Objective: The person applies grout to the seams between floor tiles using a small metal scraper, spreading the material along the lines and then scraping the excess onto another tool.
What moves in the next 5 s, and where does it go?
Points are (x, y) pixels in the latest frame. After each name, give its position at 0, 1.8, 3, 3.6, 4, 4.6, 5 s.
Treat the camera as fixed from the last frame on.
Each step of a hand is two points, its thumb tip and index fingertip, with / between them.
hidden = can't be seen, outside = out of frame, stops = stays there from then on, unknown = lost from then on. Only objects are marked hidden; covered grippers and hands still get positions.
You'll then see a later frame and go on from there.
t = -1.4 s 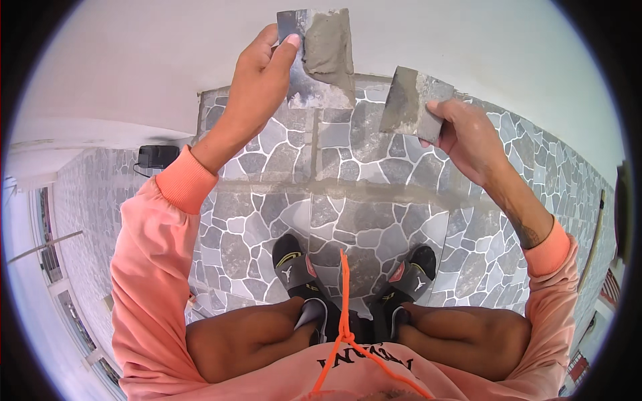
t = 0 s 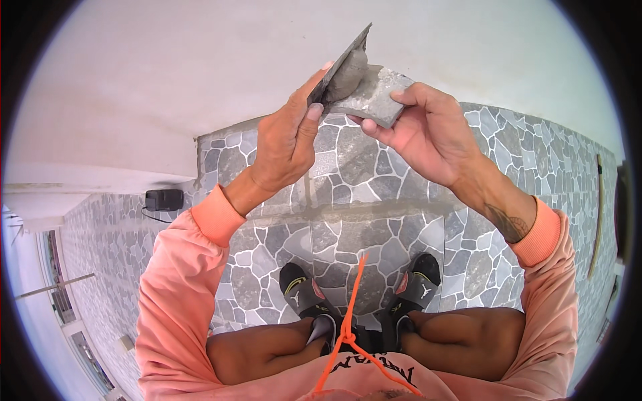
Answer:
wide metal scraper blade with grout: (340, 66) hidden (384, 90) (382, 102) (372, 99) (372, 125) (390, 126)
small pink-backed grout scraper: (373, 95) hidden (429, 70) (431, 105) (462, 110) (449, 109) (450, 101)
left hand: (316, 108)/(322, 71) (216, 146)/(217, 116) (362, 77)/(371, 80) (362, 90)/(373, 86) (353, 82)/(366, 81) (357, 109)/(369, 111) (374, 108)/(385, 109)
right hand: (399, 90)/(380, 87) (273, 71)/(255, 69) (436, 94)/(422, 55) (450, 132)/(432, 94) (476, 122)/(469, 121) (468, 112)/(450, 107) (457, 112)/(449, 98)

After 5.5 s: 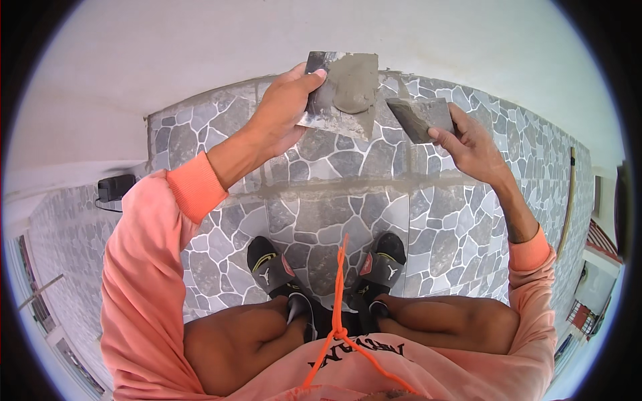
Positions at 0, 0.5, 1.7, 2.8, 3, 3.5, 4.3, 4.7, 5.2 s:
wide metal scraper blade with grout: (341, 93) (346, 114) (323, 120) (274, 145) (277, 143) (274, 147) (310, 108) (328, 111) (339, 135)
small pink-backed grout scraper: (420, 119) (424, 91) (428, 126) (490, 100) (485, 99) (493, 103) (424, 83) (409, 88) (397, 109)
left hand: (323, 72)/(337, 71) (331, 86)/(338, 89) (313, 102)/(318, 109) (272, 118)/(274, 127) (276, 116)/(278, 125) (272, 124)/(275, 129) (303, 91)/(309, 93) (318, 90)/(325, 94) (334, 111)/(340, 120)
right hand: (435, 131)/(437, 118) (445, 105)/(435, 91) (441, 128)/(430, 122) (490, 104)/(492, 103) (486, 103)/(488, 101) (496, 107)/(497, 106) (429, 88)/(426, 82) (421, 95)/(414, 81) (413, 112)/(399, 99)

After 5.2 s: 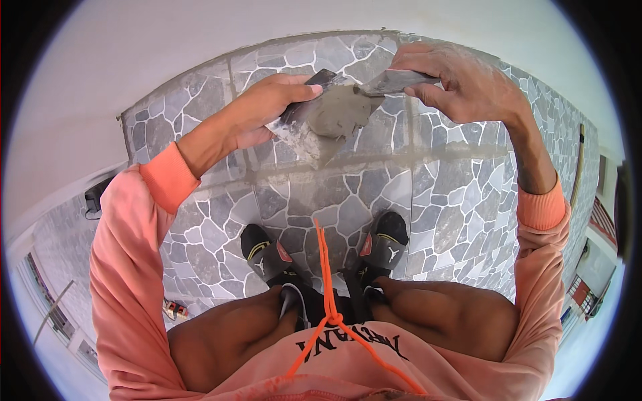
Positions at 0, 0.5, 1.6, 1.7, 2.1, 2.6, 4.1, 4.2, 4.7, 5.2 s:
wide metal scraper blade with grout: (326, 115) (324, 121) (280, 130) (274, 130) (284, 119) (274, 124) (303, 112) (304, 110) (297, 104) (287, 106)
small pink-backed grout scraper: (397, 83) (402, 108) (477, 57) (461, 50) (427, 46) (457, 49) (373, 88) (374, 90) (405, 91) (444, 50)
left hand: (317, 87)/(326, 95) (314, 98)/(321, 106) (272, 104)/(284, 108) (268, 104)/(281, 108) (274, 95)/(287, 99) (266, 97)/(278, 102) (291, 90)/(298, 99) (291, 91)/(300, 97) (283, 85)/(290, 92) (273, 82)/(286, 87)
right hand: (418, 88)/(400, 70) (429, 107)/(411, 94) (475, 58)/(478, 57) (463, 56)/(466, 54) (433, 50)/(433, 47) (459, 54)/(463, 53) (391, 90)/(378, 76) (394, 90)/(379, 75) (419, 95)/(414, 89) (445, 49)/(449, 49)

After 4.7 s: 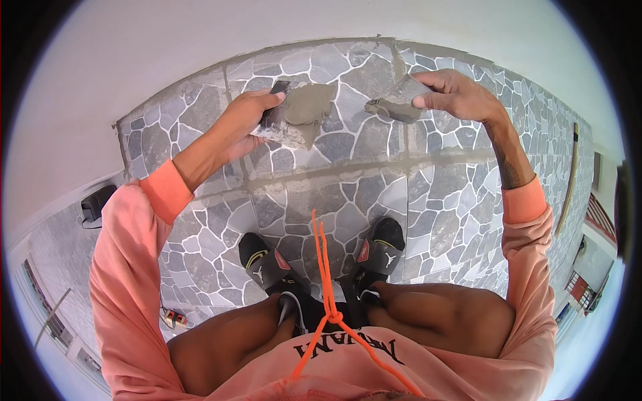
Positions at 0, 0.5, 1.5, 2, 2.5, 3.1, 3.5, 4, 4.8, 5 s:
wide metal scraper blade with grout: (296, 113) (286, 117) (259, 128) (256, 122) (298, 105) (310, 89) (307, 88) (317, 104) (329, 107) (315, 110)
small pink-backed grout scraper: (402, 100) (439, 56) (429, 49) (324, 51) (391, 81) (383, 135) (404, 122) (389, 110) stops
left hand: (281, 94)/(288, 102) (272, 93)/(285, 97) (244, 103)/(261, 103) (243, 101)/(258, 101) (276, 90)/(290, 91) (287, 66)/(305, 55) (280, 66)/(299, 56) (297, 83)/(319, 84) (311, 87)/(329, 92) (291, 92)/(313, 91)
right hand: (416, 104)/(411, 98) (440, 55)/(445, 55) (426, 52)/(432, 50) (329, 51)/(332, 54) (405, 105)/(407, 83) (407, 125)/(400, 130) (427, 118)/(417, 117) (408, 143)/(392, 111) (414, 144)/(405, 106) (407, 144)/(393, 117)

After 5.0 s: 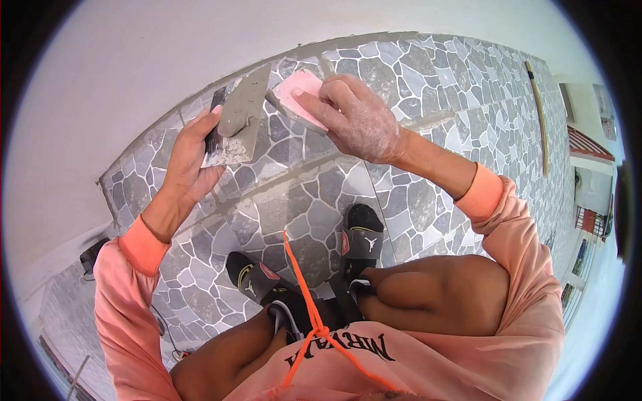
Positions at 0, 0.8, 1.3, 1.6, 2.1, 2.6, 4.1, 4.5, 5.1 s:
wide metal scraper blade with grout: (238, 118) (253, 132) (258, 126) (254, 133) (245, 147) (233, 158) (244, 147) (248, 151) (239, 162)
small pink-backed grout scraper: (301, 98) (306, 115) (330, 121) (374, 97) (442, 55) (413, 42) (432, 77) (444, 92) (421, 37)
left hand: (215, 109)/(234, 104) (241, 112)/(255, 106) (239, 110)/(251, 107) (238, 116)/(249, 111) (231, 129)/(238, 127) (220, 139)/(227, 137) (233, 126)/(239, 125) (236, 125)/(241, 126) (225, 140)/(231, 138)
right hand: (328, 122)/(301, 101) (354, 113)/(309, 107) (375, 112)/(334, 106) (390, 100)/(389, 100) (441, 52)/(445, 58) (416, 43)/(419, 41) (438, 82)/(443, 83) (446, 92)/(450, 96) (432, 41)/(425, 34)

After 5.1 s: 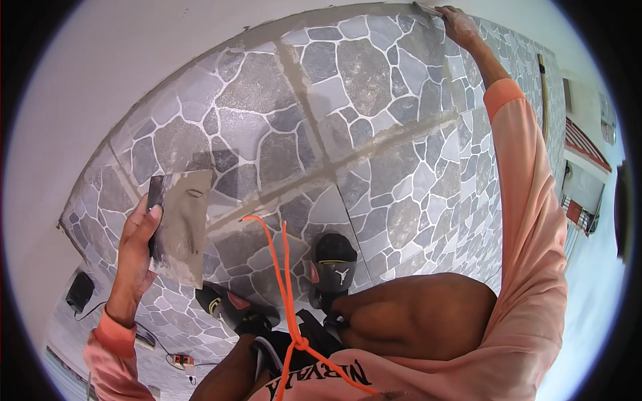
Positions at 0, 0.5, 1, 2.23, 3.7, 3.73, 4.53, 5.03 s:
wide metal scraper blade with grout: (180, 226) (184, 211) (179, 223) (173, 226) (208, 203) (205, 202) (200, 220) (192, 220)
small pink-backed grout scraper: (426, 10) (434, 41) (461, 103) (446, 104) (450, 120) (444, 115) (249, 233) (409, 147)
left hand: (155, 208)/(165, 188) (160, 193)/(173, 176) (154, 204)/(165, 182) (150, 211)/(160, 188) (178, 190)/(194, 169) (178, 188)/(193, 167) (177, 206)/(199, 179) (165, 206)/(181, 183)
right hand: (441, 18)/(433, 8) (446, 48)/(435, 37) (462, 110)/(460, 102) (457, 114)/(448, 101) (456, 119)/(449, 116) (452, 118)/(443, 113) (314, 228)/(244, 242) (424, 162)/(420, 149)

